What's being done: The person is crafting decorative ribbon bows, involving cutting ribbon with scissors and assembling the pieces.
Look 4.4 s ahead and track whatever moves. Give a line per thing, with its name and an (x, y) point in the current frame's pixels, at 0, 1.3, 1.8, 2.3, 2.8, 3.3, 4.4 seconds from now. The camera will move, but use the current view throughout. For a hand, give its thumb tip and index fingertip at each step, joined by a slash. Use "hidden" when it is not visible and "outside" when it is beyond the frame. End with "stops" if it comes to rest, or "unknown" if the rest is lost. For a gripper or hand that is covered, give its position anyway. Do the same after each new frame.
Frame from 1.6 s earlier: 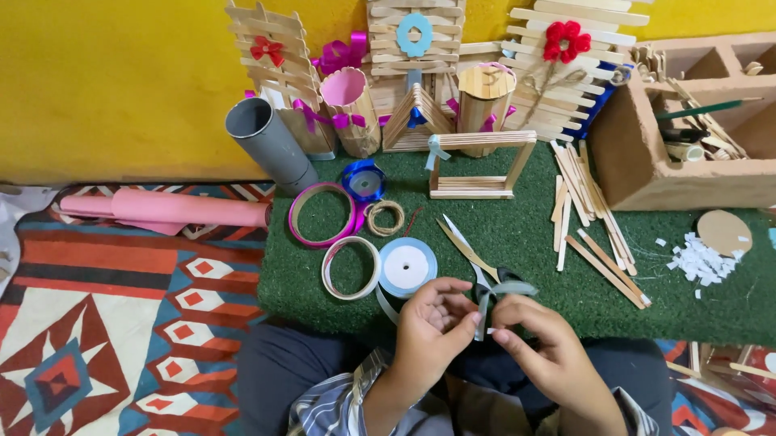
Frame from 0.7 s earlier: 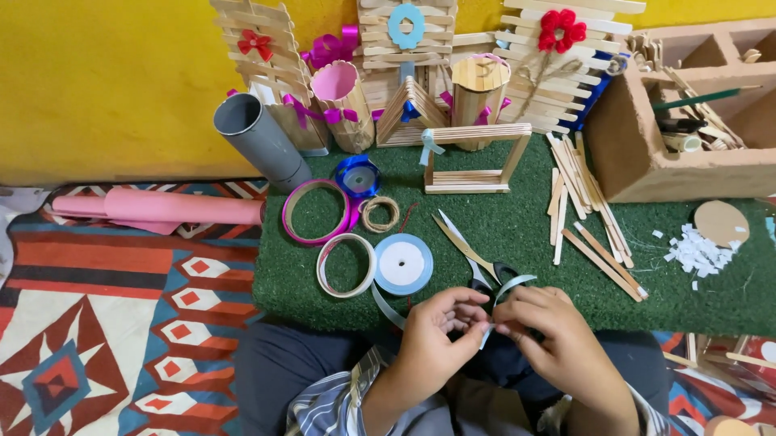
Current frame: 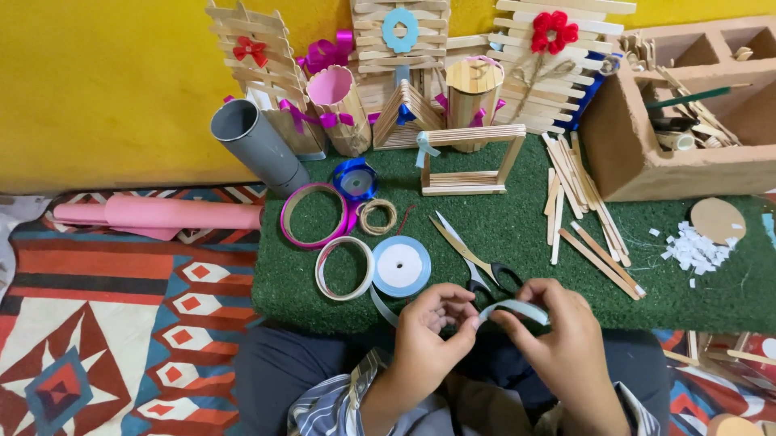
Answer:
short light blue ribbon piece: (507, 306) (487, 282) (471, 285) (469, 288) (465, 291) (473, 293) (504, 300)
left hand: (475, 325)/(472, 296) (473, 316)/(475, 312) (477, 321)/(479, 312) (477, 327)/(484, 313) (479, 327)/(484, 314) (482, 328)/(485, 319) (471, 320)/(473, 317)
right hand: (497, 322)/(522, 301) (484, 321)/(486, 307) (487, 325)/(485, 312) (490, 326)/(486, 317) (490, 328)/(489, 316) (495, 328)/(491, 321) (712, 269)/(719, 272)

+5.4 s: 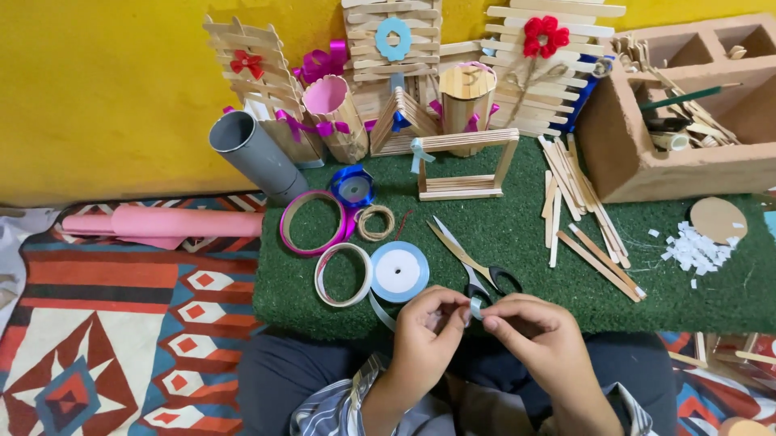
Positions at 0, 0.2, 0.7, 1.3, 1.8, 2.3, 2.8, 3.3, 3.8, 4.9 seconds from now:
short light blue ribbon piece: (475, 308) (475, 309) (477, 313) (468, 307) (463, 304) (481, 306) (491, 310) (476, 307) (463, 302) (460, 321)
left hand: (468, 314)/(470, 306) (469, 318)/(469, 308) (473, 323)/(474, 311) (467, 314)/(467, 306) (463, 308)/(462, 305) (465, 317)/(475, 303) (475, 325)/(476, 308) (464, 309)/(471, 308) (458, 305)/(460, 299) (480, 338)/(473, 318)
right hand: (490, 326)/(484, 321) (489, 322)/(486, 323) (489, 319)/(488, 323) (482, 324)/(482, 326) (482, 322)/(484, 322) (473, 326)/(485, 307) (495, 323)/(492, 318) (480, 326)/(483, 312) stops

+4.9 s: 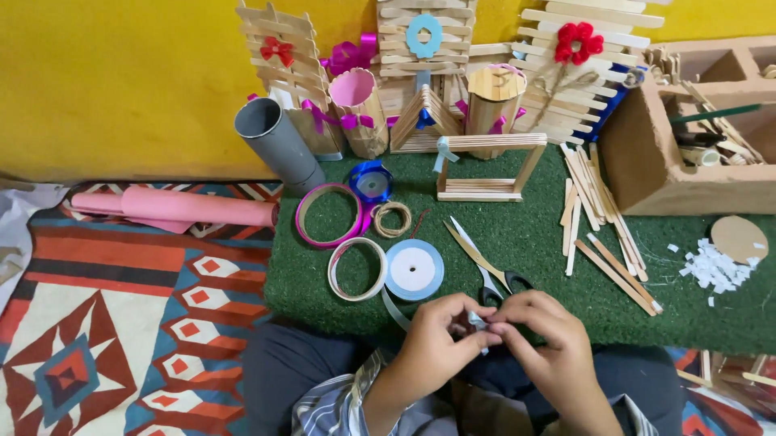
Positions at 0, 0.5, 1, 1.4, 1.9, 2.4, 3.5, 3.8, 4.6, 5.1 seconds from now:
short light blue ribbon piece: (477, 323) (440, 290) (425, 291) (420, 297) (435, 315) (437, 319) (429, 319) stops
black-handled scissors: (483, 264) (511, 290) (556, 314) (503, 313) (471, 335) stops
left hand: (496, 341)/(490, 321) (443, 290)/(432, 280) (441, 291)/(425, 285) (442, 302)/(428, 286) (457, 321)/(444, 301) (458, 327)/(444, 305) (451, 325)/(439, 303) stops
right hand: (496, 332)/(495, 324) (540, 328)/(533, 294) (566, 330)/(559, 289) (487, 358)/(491, 309) (461, 395)/(444, 332) (458, 389)/(445, 332) (447, 392)/(460, 361) (454, 395)/(441, 333) (458, 395)/(450, 355) (454, 395)/(463, 371)

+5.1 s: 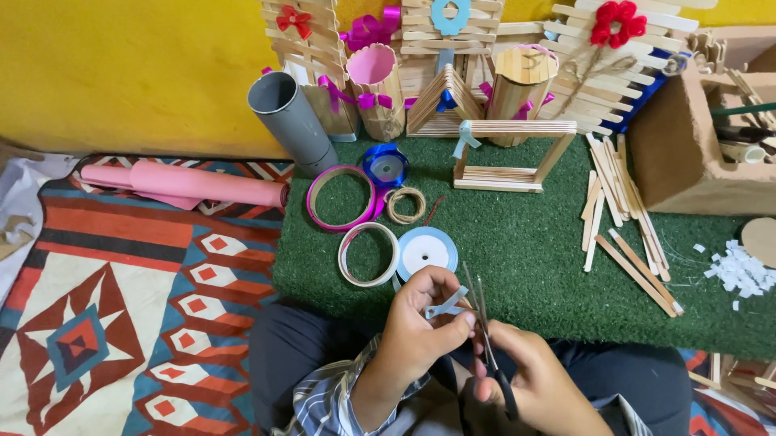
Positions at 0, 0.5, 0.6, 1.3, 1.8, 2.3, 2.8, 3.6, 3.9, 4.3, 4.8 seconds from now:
short light blue ribbon piece: (445, 306) (445, 304) (448, 305) (446, 302) (446, 293) (454, 293) (476, 311) (487, 269) stops
black-handled scissors: (484, 331) (485, 333) (487, 334) (483, 325) (548, 266) (547, 268) (540, 255) stops
white tape roll: (367, 253) (367, 253) (367, 253) (367, 253) (367, 253) (367, 253) (367, 253) (363, 242) (442, 254) (492, 281) (494, 285)
left hand: (466, 322)/(457, 291) (466, 320)/(458, 288) (468, 323)/(461, 291) (467, 319)/(460, 286) (468, 300)/(465, 290) (475, 301)/(482, 292) (493, 320)/(495, 288) (385, 271)/(383, 226) (441, 293)/(445, 253) (486, 316)/(493, 281) (484, 325)/(492, 301)
right hand: (470, 391)/(477, 364) (480, 394)/(457, 338) (479, 392)/(464, 349) (467, 383)/(475, 357) (546, 307)/(576, 285) (549, 313)/(581, 300) (501, 330)/(499, 319) (506, 300)/(510, 278) (520, 304)/(522, 292) (516, 317)/(521, 289) (553, 308)/(565, 276)

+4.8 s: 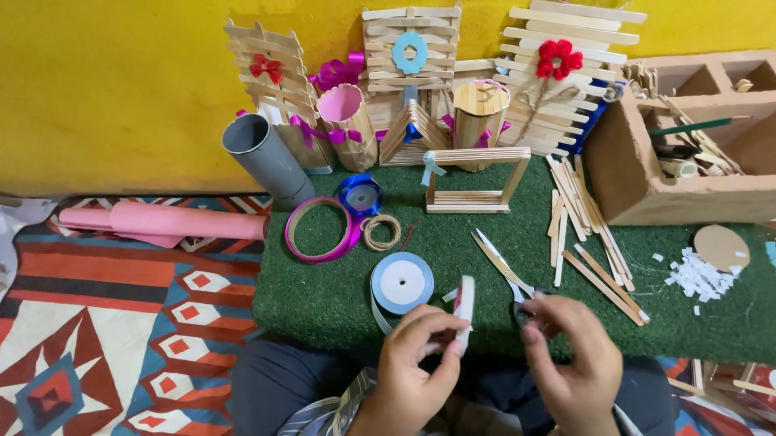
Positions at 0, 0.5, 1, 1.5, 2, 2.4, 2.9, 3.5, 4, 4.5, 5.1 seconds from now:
black-handled scissors: (513, 280) (530, 307) (656, 281) (702, 315) (502, 357) (497, 374) (501, 377) (518, 334) (490, 324) (480, 343) (544, 320)
white tape roll: (463, 310) (414, 303) (394, 301) (394, 304) (426, 334) (445, 346) (444, 350) (396, 322) (347, 289) stops
left hand: (459, 350)/(464, 326) (412, 314)/(405, 290) (386, 314)/(372, 289) (387, 316)/(374, 291) (432, 357)/(433, 329) (450, 385)/(459, 362) (451, 387)/(459, 369) (407, 354)/(414, 321) (450, 336)/(437, 308) (447, 343)/(460, 300) (433, 323)/(407, 285)
right hand: (524, 329)/(532, 298) (557, 351)/(558, 311) (657, 317)/(633, 271) (697, 390)/(641, 285) (498, 398)/(509, 350) (505, 421)/(506, 368) (506, 413)/(507, 369) (506, 377)/(529, 331) (518, 352)/(511, 303) (522, 366)/(488, 325) (528, 349)/(575, 339)

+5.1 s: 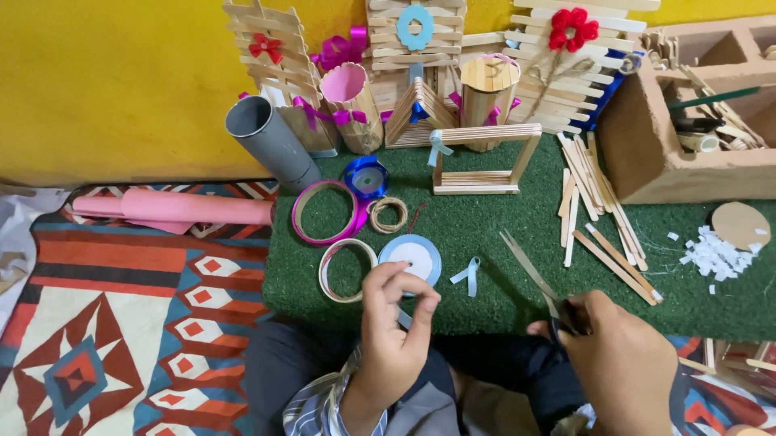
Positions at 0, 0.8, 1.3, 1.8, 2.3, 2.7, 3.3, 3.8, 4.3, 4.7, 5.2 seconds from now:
short light blue ribbon piece: (469, 272) (469, 272) (469, 272) (469, 272) (469, 272) (479, 272) (490, 298) (495, 301) (495, 302) (487, 306) (506, 307)
black-handled scissors: (549, 298) (524, 261) stops
left hand: (435, 302)/(407, 263) (477, 317)/(460, 268) (462, 313)/(460, 264) (483, 351)/(506, 297) (510, 365)/(497, 284) (480, 275)/(470, 249) (488, 305)/(481, 280) (492, 314)/(483, 283) (497, 319)/(487, 287) (483, 316)/(468, 296) (501, 328)/(497, 315)
right hand: (533, 327)/(581, 316) (492, 328)/(491, 315) (691, 271)/outside (512, 313)/(517, 306) (528, 305)/(538, 306) (578, 290)/(588, 295) (510, 322)/(509, 316) (507, 317)/(506, 314) (505, 317)/(508, 314) (503, 323)/(560, 274) (512, 319)/(512, 309)

